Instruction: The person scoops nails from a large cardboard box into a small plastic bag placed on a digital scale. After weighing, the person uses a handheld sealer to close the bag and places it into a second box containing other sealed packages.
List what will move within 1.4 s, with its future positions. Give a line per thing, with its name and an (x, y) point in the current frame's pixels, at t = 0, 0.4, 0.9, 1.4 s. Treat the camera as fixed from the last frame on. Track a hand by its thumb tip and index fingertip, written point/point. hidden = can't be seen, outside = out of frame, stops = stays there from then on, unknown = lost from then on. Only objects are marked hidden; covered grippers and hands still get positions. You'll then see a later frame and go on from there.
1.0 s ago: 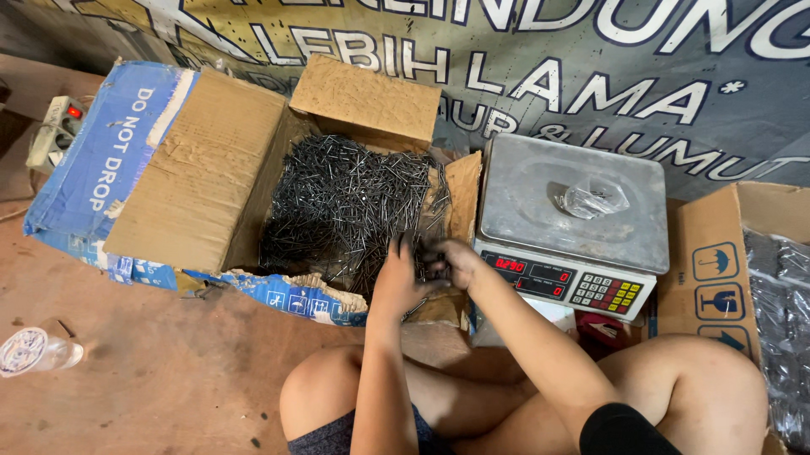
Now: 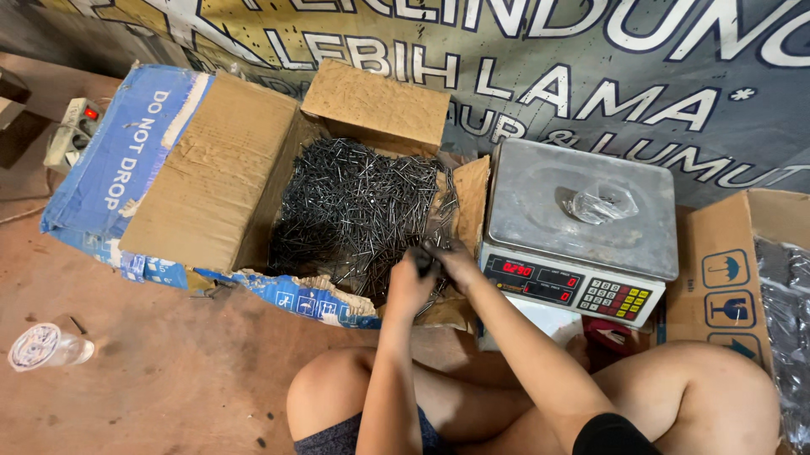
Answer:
left hand: (439, 273)/(431, 266) (427, 249)/(428, 252) (410, 234)/(413, 237) (420, 239)/(421, 236)
right hand: (422, 241)/(429, 243) (426, 268)/(421, 270) (428, 266)/(434, 271) (419, 271)/(423, 263)

